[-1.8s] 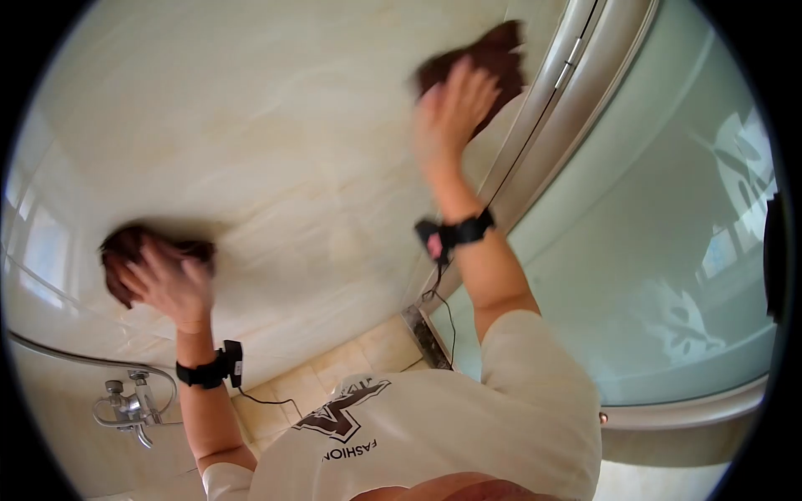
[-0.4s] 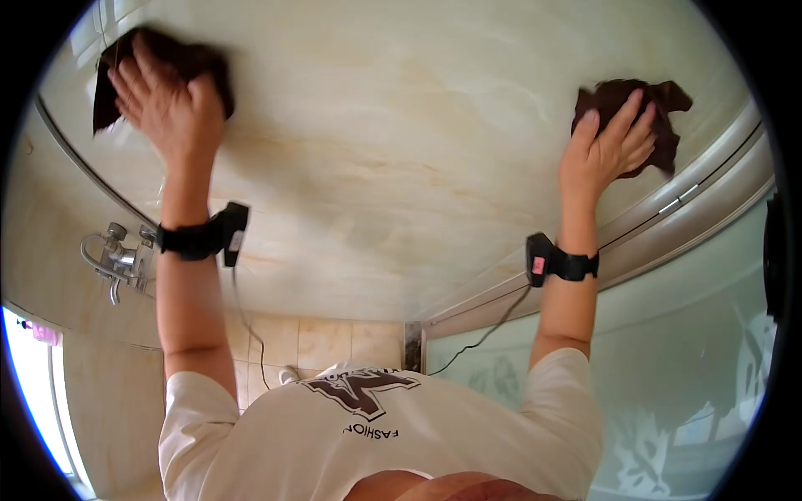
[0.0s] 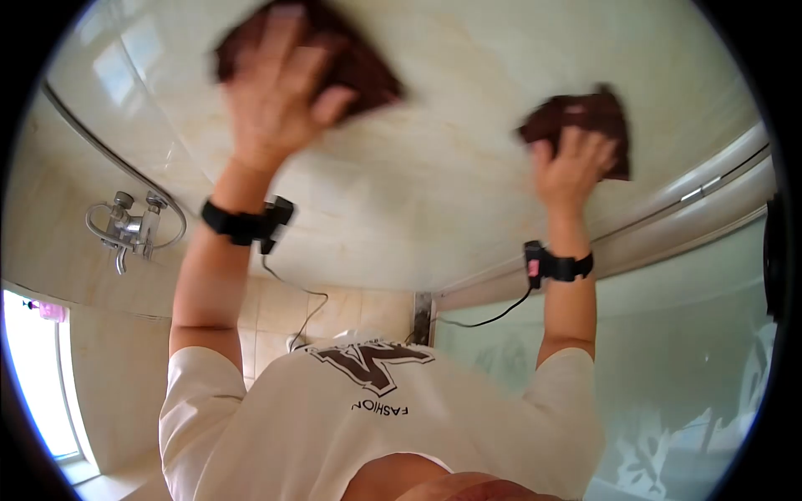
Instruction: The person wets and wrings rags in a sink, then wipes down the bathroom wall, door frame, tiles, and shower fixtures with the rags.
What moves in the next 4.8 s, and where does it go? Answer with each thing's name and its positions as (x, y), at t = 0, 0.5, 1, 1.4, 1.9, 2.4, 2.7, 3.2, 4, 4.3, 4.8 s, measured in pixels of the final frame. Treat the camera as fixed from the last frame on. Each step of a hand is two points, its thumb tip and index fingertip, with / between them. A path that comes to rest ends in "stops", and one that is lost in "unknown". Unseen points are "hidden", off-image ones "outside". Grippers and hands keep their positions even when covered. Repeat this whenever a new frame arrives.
dark brown rag: (311, 60) (284, 145) (294, 207) (329, 152) (375, 105) (369, 122) (379, 147) (215, 109) (191, 193) (187, 160) (188, 183)
dark brown rag: (580, 130) (543, 184) (491, 226) (469, 173) (506, 143) (519, 143) (482, 162) (606, 163) (516, 178) stops
left hand: (347, 82)/(323, 34) (314, 156)/(272, 124) (285, 183)/(295, 187) (358, 183)/(336, 154) (424, 167)/(429, 134) (395, 155)/(387, 111) (406, 180)/(415, 151) (222, 86)/(166, 76) (180, 172)/(155, 181) (186, 119)/(153, 131) (182, 161)/(147, 154)
right hand: (533, 134)/(566, 110) (503, 181)/(533, 173) (521, 223)/(509, 232) (433, 194)/(444, 180) (442, 149)/(456, 120) (468, 152)/(498, 128) (420, 178)/(437, 165) (570, 151)/(603, 147) (471, 186)/(513, 167) (473, 175)/(519, 161) (452, 173)/(511, 147)

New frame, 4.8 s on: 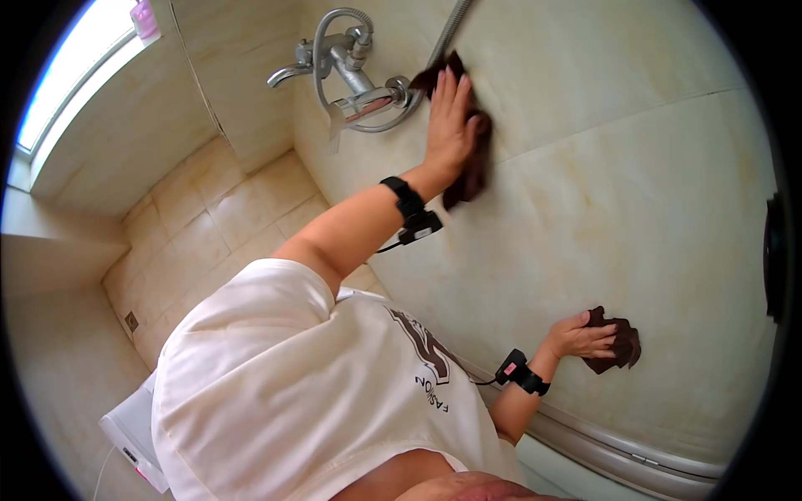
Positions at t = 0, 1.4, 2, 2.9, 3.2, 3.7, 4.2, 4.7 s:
dark brown rag: (464, 132) (488, 151) (456, 171) (596, 79) outside (553, 5) outside (387, 46)
dark brown rag: (610, 341) (498, 202) (490, 236) (703, 157) (705, 165) stops
left hand: (477, 116)/(468, 78) (447, 151)/(455, 153) (419, 141)/(431, 131) (597, 112)/(610, 79) outside (572, 24)/outside outside (409, 61)/(417, 34)
right hand: (586, 309)/(618, 324) (522, 147)/(505, 147) (499, 189)/(493, 176) (666, 136)/(701, 133) (667, 138)/(700, 140) (663, 140)/(698, 135) (663, 139)/(695, 134) (668, 144)/(695, 137)

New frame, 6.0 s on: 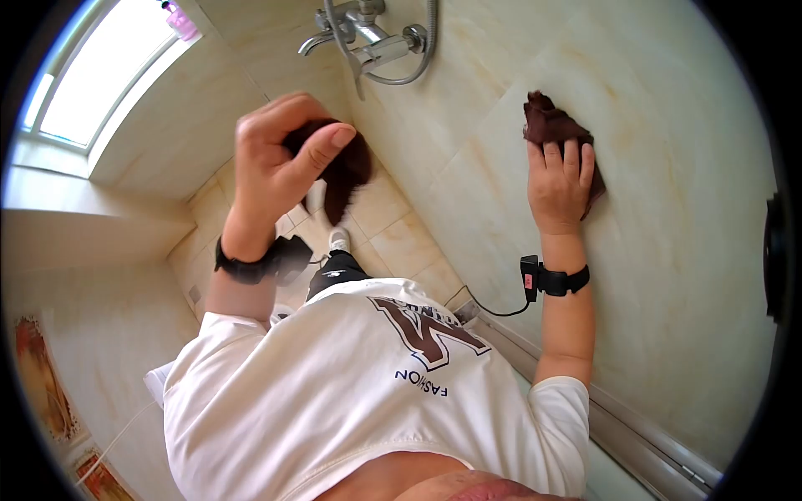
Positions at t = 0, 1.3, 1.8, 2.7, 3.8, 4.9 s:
dark brown rag: (338, 163) (49, 117) hidden outside outside (148, 1)
dark brown rag: (561, 144) (638, 83) outside outside outside outside
right hand: (539, 152)/(536, 141) (623, 85)/(608, 82) unknown

